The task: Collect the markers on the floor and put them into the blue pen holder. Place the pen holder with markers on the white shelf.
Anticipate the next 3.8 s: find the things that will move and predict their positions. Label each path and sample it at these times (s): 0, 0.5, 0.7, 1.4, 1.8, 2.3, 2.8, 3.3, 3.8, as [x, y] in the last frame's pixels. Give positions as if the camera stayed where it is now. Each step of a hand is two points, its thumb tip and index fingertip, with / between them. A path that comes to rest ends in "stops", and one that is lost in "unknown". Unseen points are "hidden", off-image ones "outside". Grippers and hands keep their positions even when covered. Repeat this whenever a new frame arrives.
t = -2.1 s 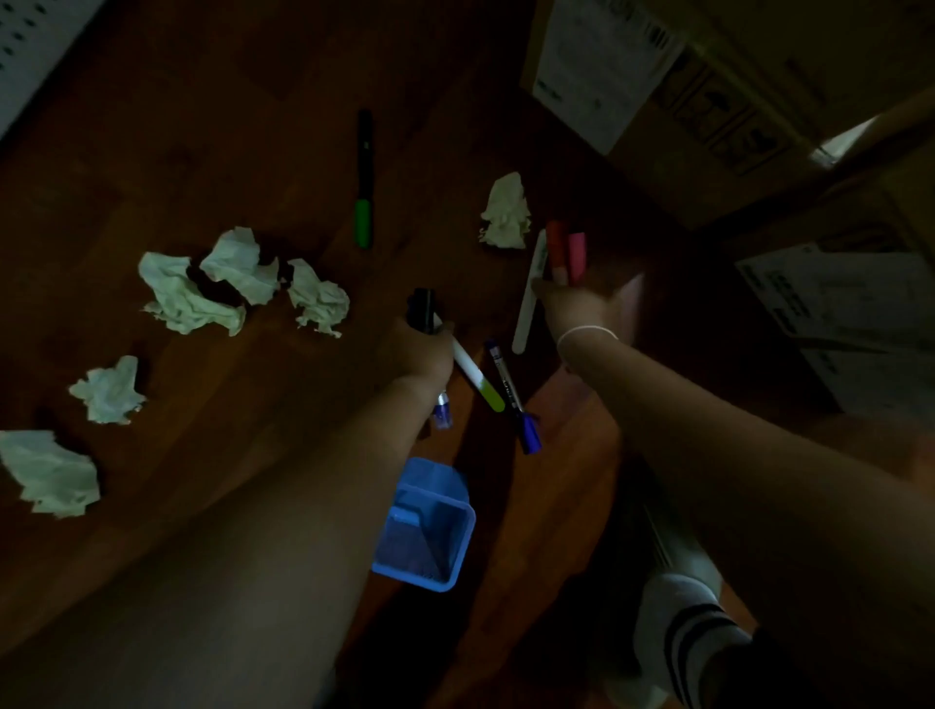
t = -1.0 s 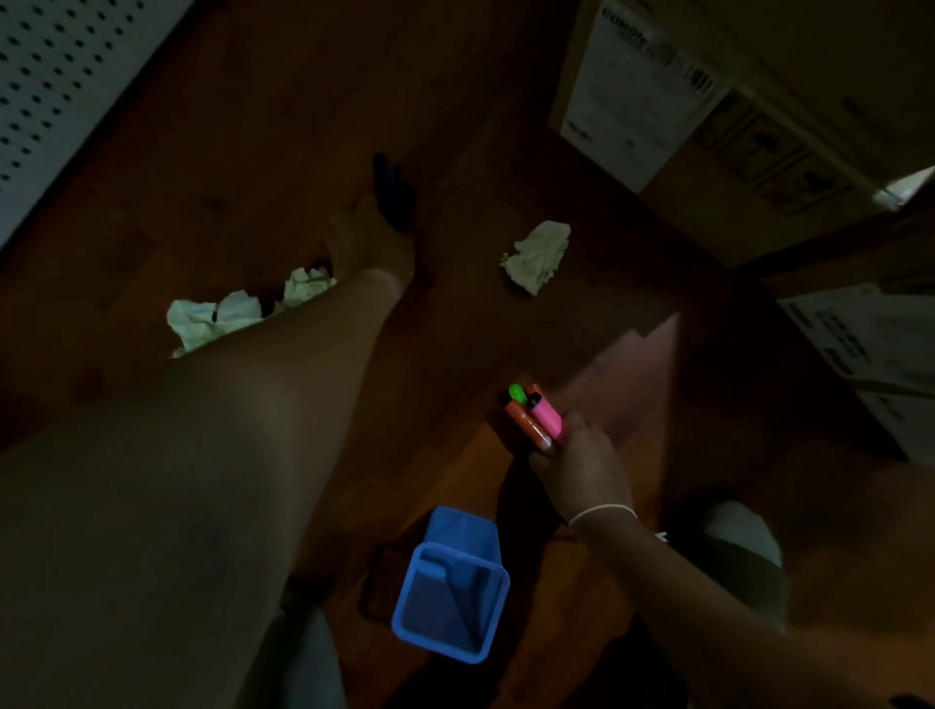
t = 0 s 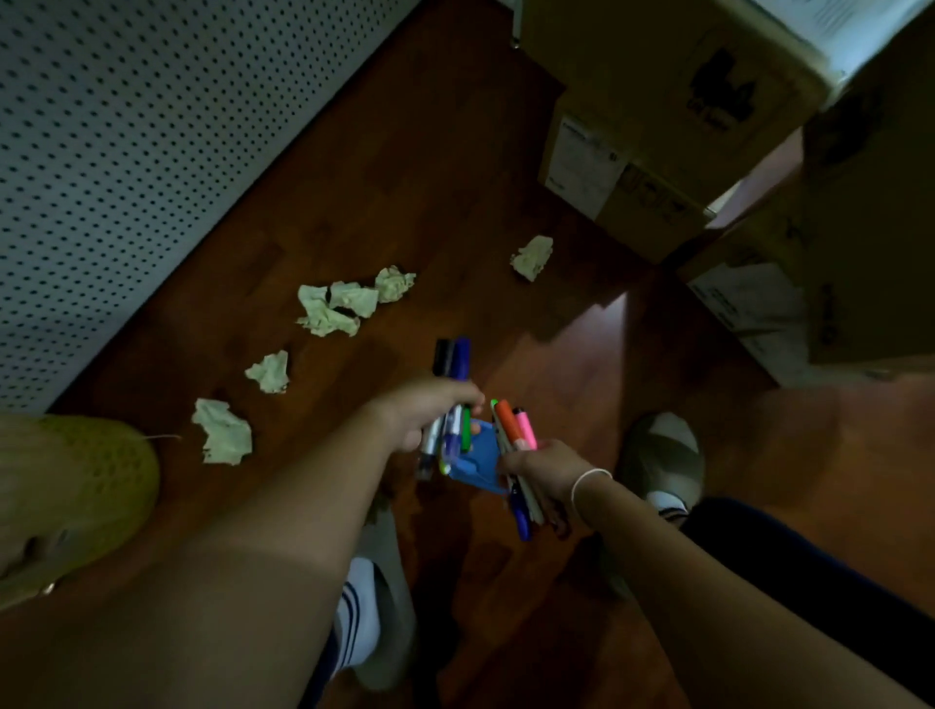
bunch of black, blue and green markers: [447, 406] [460, 504] [460, 494] [466, 485] [464, 465] [470, 473] [474, 469] [455, 394] [134, 16]
bunch of red, orange and pink markers: [520, 456] [518, 511] [517, 500] [508, 495] [490, 461] [498, 462] [496, 456] [488, 376] outside
blue pen holder: [479, 458] [479, 458] [479, 458] [479, 458] [479, 458] [479, 458] [478, 453] [466, 370] outside
left hand: [483, 403]/[480, 403] [491, 489]/[495, 503] [491, 479]/[492, 494] [489, 472]/[490, 487] [473, 439]/[461, 500] [451, 477]/[454, 411] [454, 479]/[468, 426] [445, 395]/[455, 344] [107, 56]/outside
right hand: [501, 473]/[503, 474] [501, 521]/[505, 526] [496, 511]/[504, 523] [486, 493]/[488, 495] [482, 470]/[493, 491] [519, 483]/[526, 431] [499, 473]/[496, 403] [477, 405]/[491, 315] [220, 110]/outside

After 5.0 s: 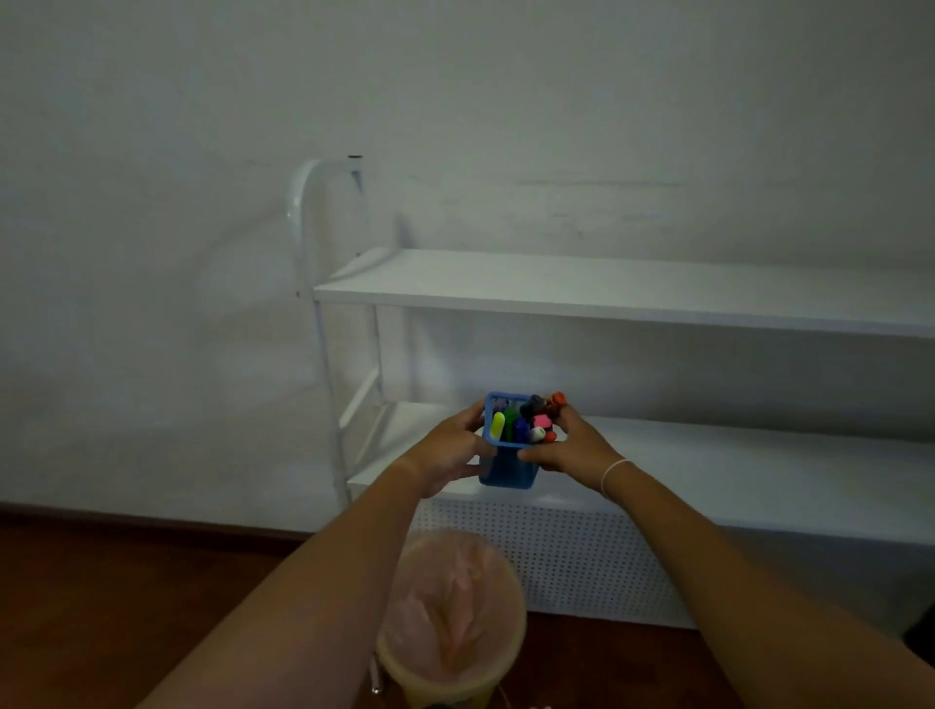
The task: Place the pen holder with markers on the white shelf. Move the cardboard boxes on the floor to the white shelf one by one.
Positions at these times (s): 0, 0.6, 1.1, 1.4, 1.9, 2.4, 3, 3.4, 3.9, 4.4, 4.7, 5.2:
bunch of black, blue and green markers: [505, 422] [412, 390] [404, 379] stops
bunch of red, orange and pink markers: [544, 420] [440, 388] [431, 380] stops
blue pen holder: [510, 450] [428, 428] [418, 422] [425, 416] stops
left hand: [497, 456]/[513, 402] [405, 420]/[408, 385] [397, 415]/[398, 390] [394, 403]/[395, 405] [910, 497]/[919, 522] unknown
right hand: [516, 454]/[535, 398] [436, 417]/[440, 383] [429, 418]/[452, 382] [508, 409]/[526, 385] outside unknown

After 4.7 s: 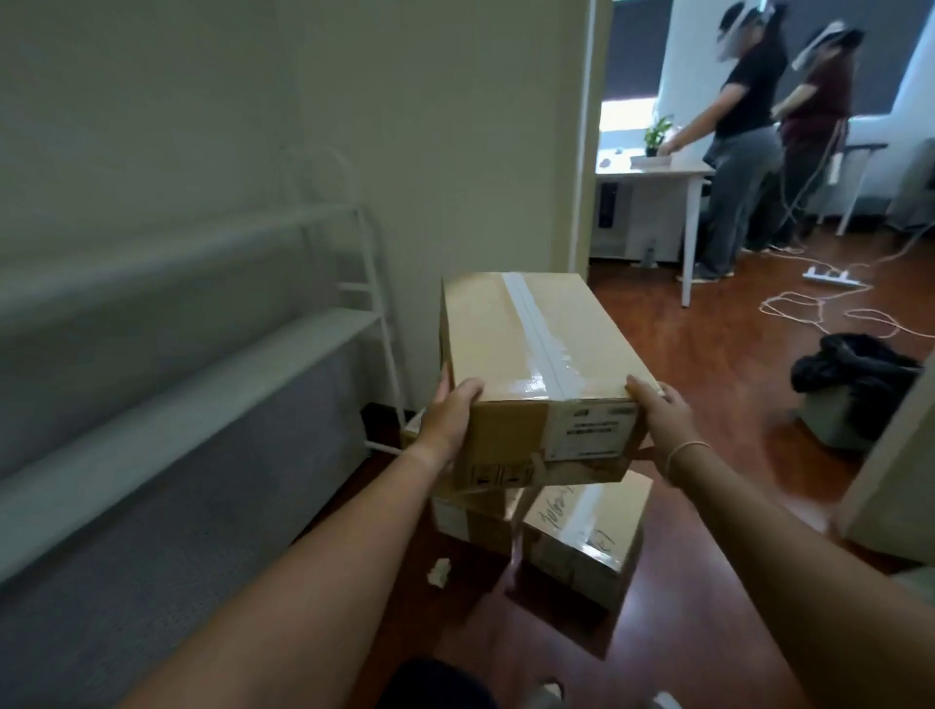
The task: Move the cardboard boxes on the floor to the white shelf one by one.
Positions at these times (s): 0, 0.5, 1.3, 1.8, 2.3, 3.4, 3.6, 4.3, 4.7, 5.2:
plain cardboard box with white tape: [542, 373] [249, 259] outside hidden outside outside stops
left hand: [483, 378]/[472, 360] [69, 268]/[68, 227] unknown
right hand: [627, 377]/[631, 379] [395, 258]/[394, 278] outside unknown

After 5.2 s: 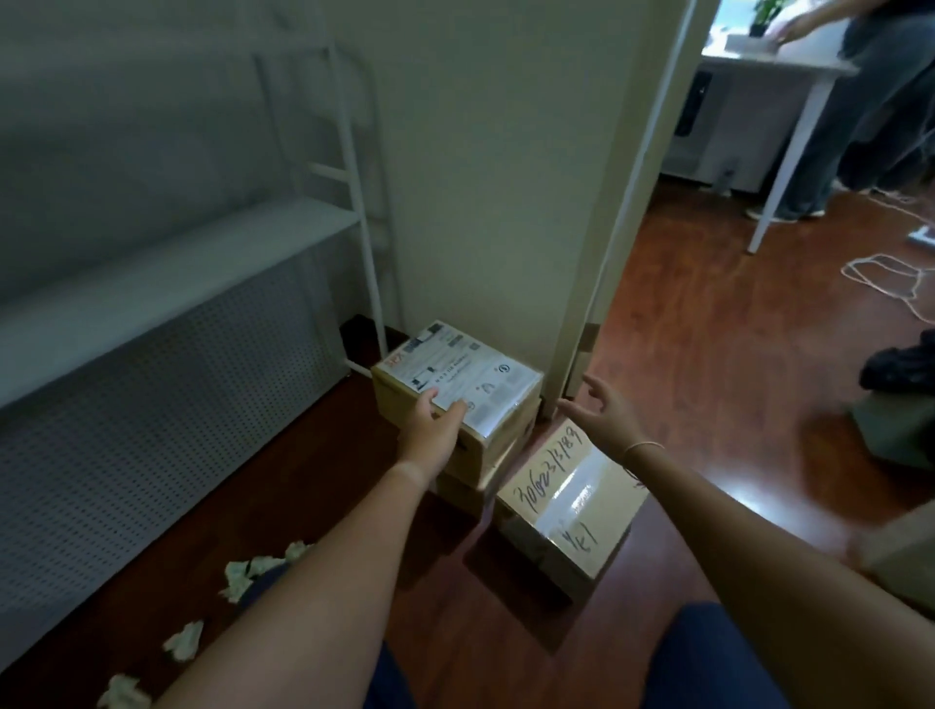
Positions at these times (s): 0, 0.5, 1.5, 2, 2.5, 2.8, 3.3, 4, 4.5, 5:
cardboard box with large SPX label: [459, 387] [458, 377] [447, 394] [382, 377] [170, 335] outside hidden hidden hidden hidden
left hand: [463, 397]/[440, 382] [458, 378]/[436, 379] [435, 411]/[419, 410] [307, 384]/[309, 371] outside unknown
right hand: [555, 404]/[582, 373] [508, 349]/[524, 337] [484, 369]/[489, 372] [429, 313]/[424, 331] [255, 168]/[224, 198] outside unknown

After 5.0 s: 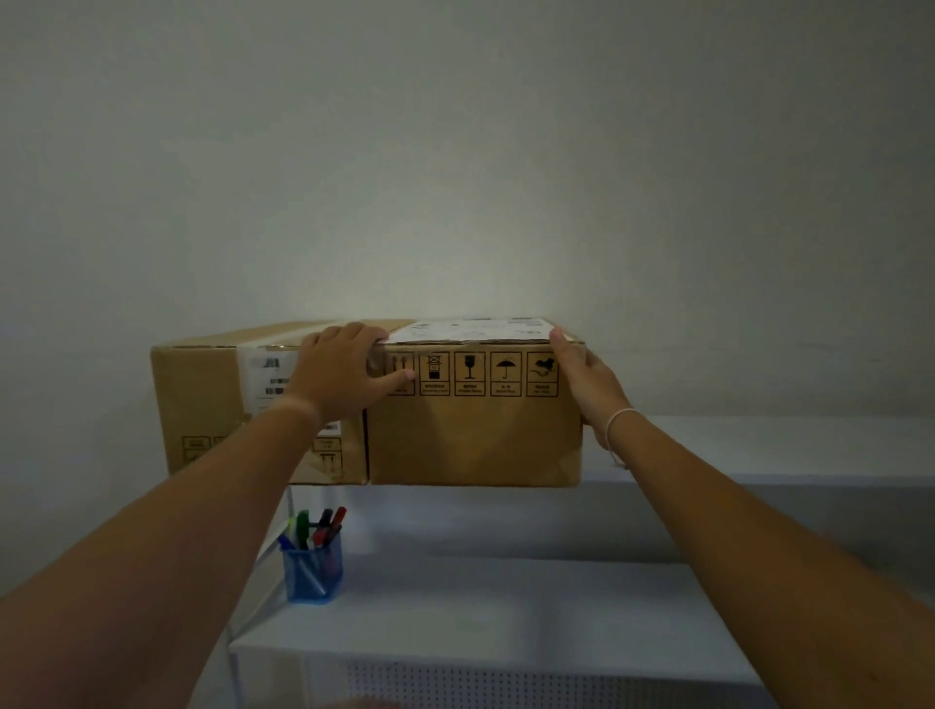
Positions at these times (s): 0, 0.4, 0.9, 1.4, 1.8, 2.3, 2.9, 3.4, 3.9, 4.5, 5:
cardboard box with white tape and handwriting: hidden hidden hidden hidden hidden hidden hidden hidden hidden [915, 501] [752, 447]
left hand: [414, 372]/[387, 339] [562, 349]/[548, 324] outside unknown
right hand: [556, 326]/[557, 335] [691, 379]/[697, 377] unknown

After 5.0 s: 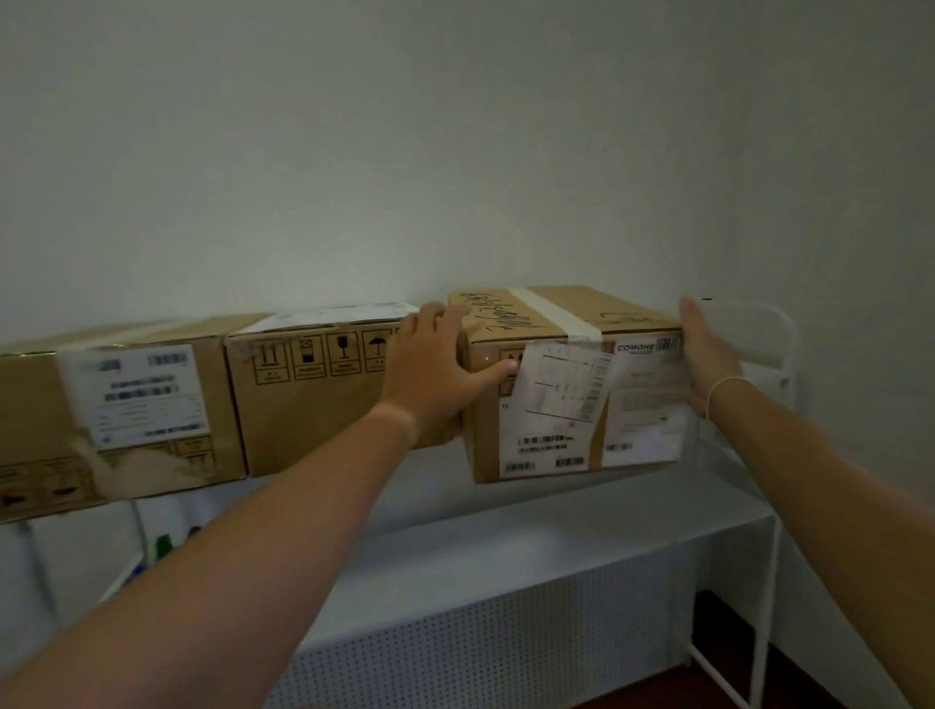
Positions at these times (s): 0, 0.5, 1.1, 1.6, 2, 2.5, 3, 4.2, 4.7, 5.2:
cardboard box with white tape and handwriting: [573, 383] [539, 367] [533, 362] [546, 365] stops
cardboard box with black handwriting: outside outside outside outside outside outside outside [901, 665] outside outside
left hand: [515, 361]/[473, 313] [476, 341]/[451, 309] [467, 337]/[437, 321] [667, 474]/[657, 444] [930, 667]/[901, 620] outside outside [830, 636]/[805, 636] [892, 584]/[858, 591] outside/[914, 523]
right hand: [682, 290]/[656, 331] [578, 326]/[637, 308] [541, 387]/[583, 337] [759, 528]/[788, 492] outside outside outside outside outside outside

